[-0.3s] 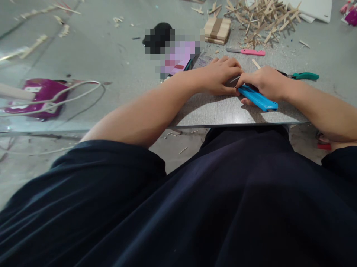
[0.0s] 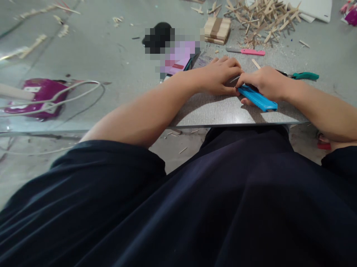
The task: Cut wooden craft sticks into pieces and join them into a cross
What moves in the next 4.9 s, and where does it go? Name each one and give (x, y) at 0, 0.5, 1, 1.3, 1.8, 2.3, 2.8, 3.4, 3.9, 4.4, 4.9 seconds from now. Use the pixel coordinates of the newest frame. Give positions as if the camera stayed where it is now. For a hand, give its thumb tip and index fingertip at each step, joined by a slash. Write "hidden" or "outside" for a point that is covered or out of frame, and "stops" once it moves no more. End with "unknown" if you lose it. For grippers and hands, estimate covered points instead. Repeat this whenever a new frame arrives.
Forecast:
left hand: (239, 96)/(248, 83) (237, 98)/(250, 84) (239, 95)/(249, 82) (237, 98)/(250, 81) (238, 96)/(249, 81) (239, 93)/(249, 81) (240, 95)/(248, 80) (241, 91)/(247, 80) (238, 97)/(249, 81) (233, 103)/(251, 82) (234, 104)/(249, 86)

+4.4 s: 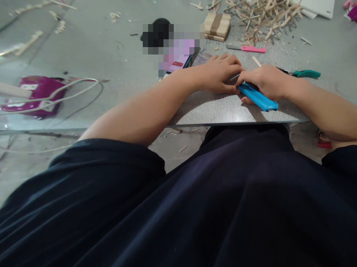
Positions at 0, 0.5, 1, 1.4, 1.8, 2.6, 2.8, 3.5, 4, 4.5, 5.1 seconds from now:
blue utility knife: (258, 97) (258, 97) (258, 97) (258, 97) (258, 97) (258, 98) (258, 97) (258, 97) (258, 98) (259, 91) (268, 68)
left hand: (234, 102)/(251, 81) (234, 103)/(249, 85) (231, 103)/(249, 83) (237, 97)/(249, 80) (241, 90)/(249, 78) (238, 94)/(250, 79) (239, 92)/(250, 77) (240, 90)/(249, 78) (236, 97)/(248, 81) (240, 92)/(248, 80) (239, 93)/(245, 81)
right hand: (242, 101)/(237, 91) (243, 101)/(237, 90) (239, 103)/(238, 92) (241, 102)/(237, 89) (242, 101)/(235, 88) (242, 102)/(236, 88) (242, 103)/(235, 91) (241, 103)/(236, 90) (241, 104)/(237, 91) (239, 97)/(237, 85) (240, 74)/(244, 82)

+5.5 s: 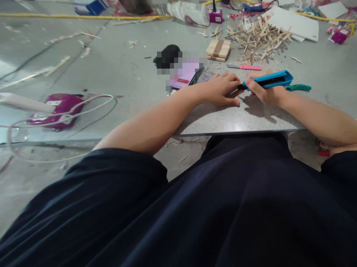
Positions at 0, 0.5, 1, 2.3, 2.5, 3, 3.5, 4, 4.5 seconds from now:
blue utility knife: (268, 80) (268, 83) (265, 86) (261, 97) (261, 98) (261, 97) (262, 96) (262, 96) (260, 99)
right hand: (241, 81)/(249, 94) (241, 85)/(251, 93) (241, 91)/(249, 95) (239, 105)/(242, 100) (239, 105)/(242, 100) (239, 105)/(243, 99) (240, 103)/(243, 98) (242, 101)/(243, 98) (240, 104)/(241, 98)

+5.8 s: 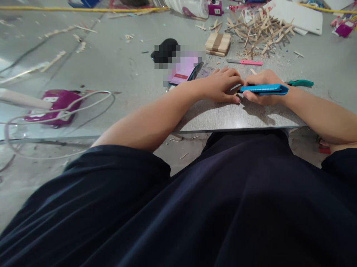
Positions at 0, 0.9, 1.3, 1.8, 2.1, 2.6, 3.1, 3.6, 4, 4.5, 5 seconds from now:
blue utility knife: (264, 89) (262, 93) (262, 93) (261, 95) (259, 96) (257, 100) stops

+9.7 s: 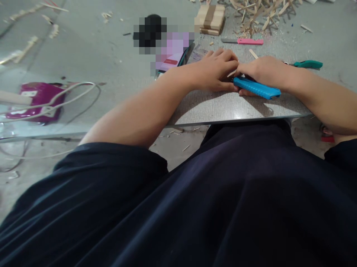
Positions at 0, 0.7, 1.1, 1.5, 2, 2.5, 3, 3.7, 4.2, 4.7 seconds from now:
left hand: (233, 101)/(245, 79) (236, 90)/(240, 80) (236, 89)/(240, 80) (235, 89)/(239, 79) (236, 89)/(240, 80) (236, 90)/(238, 81) (235, 92)/(246, 79) (236, 91)/(244, 81) stops

